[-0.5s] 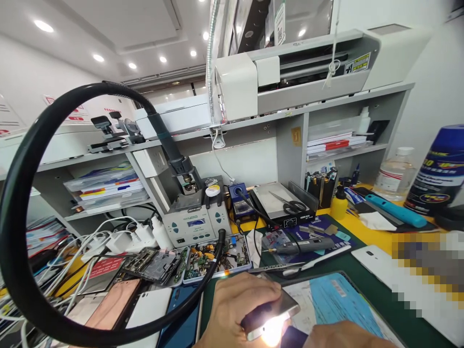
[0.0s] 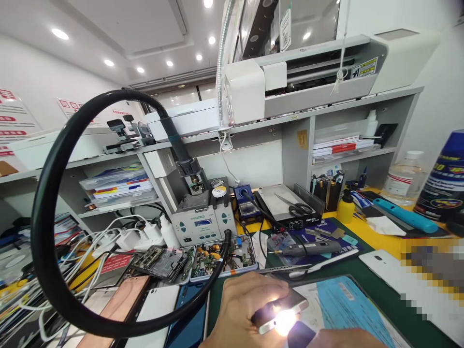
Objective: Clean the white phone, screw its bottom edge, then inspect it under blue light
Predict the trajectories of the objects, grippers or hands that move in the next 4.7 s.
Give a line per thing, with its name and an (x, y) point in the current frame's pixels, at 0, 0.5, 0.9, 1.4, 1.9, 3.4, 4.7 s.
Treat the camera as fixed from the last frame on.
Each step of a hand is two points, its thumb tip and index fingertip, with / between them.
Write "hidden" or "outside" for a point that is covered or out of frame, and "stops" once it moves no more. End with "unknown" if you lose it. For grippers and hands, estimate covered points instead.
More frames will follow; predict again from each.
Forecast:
white smartphone: (278, 311) (275, 308) (270, 291) (249, 283) (235, 268) (237, 283) (230, 277)
black flashlight with wrist strap: hidden (383, 337) (384, 303) (331, 249) (303, 250) (277, 238) (273, 240)
left hand: (303, 319)/(298, 296) (290, 308)/(294, 295) (283, 291)/(288, 284) (261, 269)/(267, 259) (229, 243)/(236, 241) (223, 237)/(244, 239) (211, 237)/(234, 229)

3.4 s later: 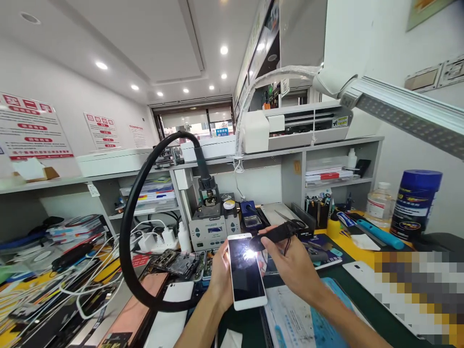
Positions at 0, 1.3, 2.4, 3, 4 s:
black flashlight with wrist strap: (276, 235) (273, 236) (280, 246) (263, 244) (264, 243)
left hand: (236, 236)/(251, 240) (228, 236)/(243, 232) (229, 238)/(242, 235) (230, 238)/(247, 240) (234, 237)/(249, 242)
right hand: (262, 240)/(261, 233) (258, 241)/(259, 232) (290, 216)/(279, 246) (273, 220)/(266, 246) (276, 225)/(261, 243)

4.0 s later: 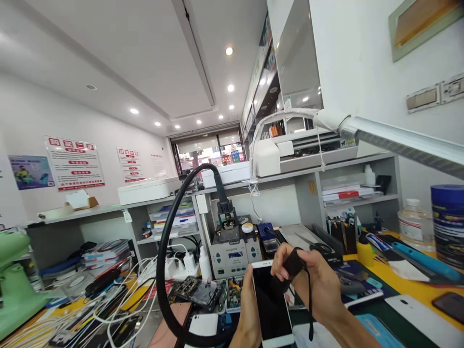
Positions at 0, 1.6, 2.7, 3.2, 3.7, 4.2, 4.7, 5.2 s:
black flashlight with wrist strap: (289, 269) (299, 271) (287, 261) (298, 264) (314, 269) (306, 272) (308, 275) (312, 273)
right hand: (299, 250)/(287, 269) (290, 239)/(283, 250) (278, 238)/(278, 263) unknown

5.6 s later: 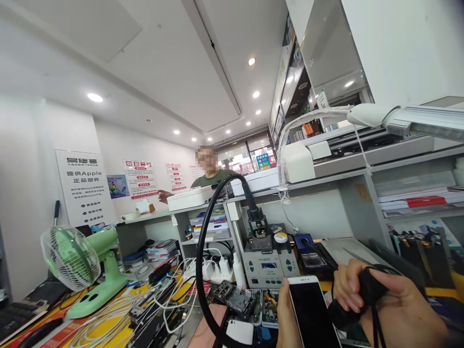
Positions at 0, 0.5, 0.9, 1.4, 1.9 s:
white smartphone: (314, 319) (311, 314) (310, 309) (308, 307) (317, 327)
black flashlight with wrist strap: (358, 298) (353, 293) (351, 292) (349, 291) (364, 292)
right hand: (370, 270)/(360, 295) (360, 260)/(351, 285) unknown

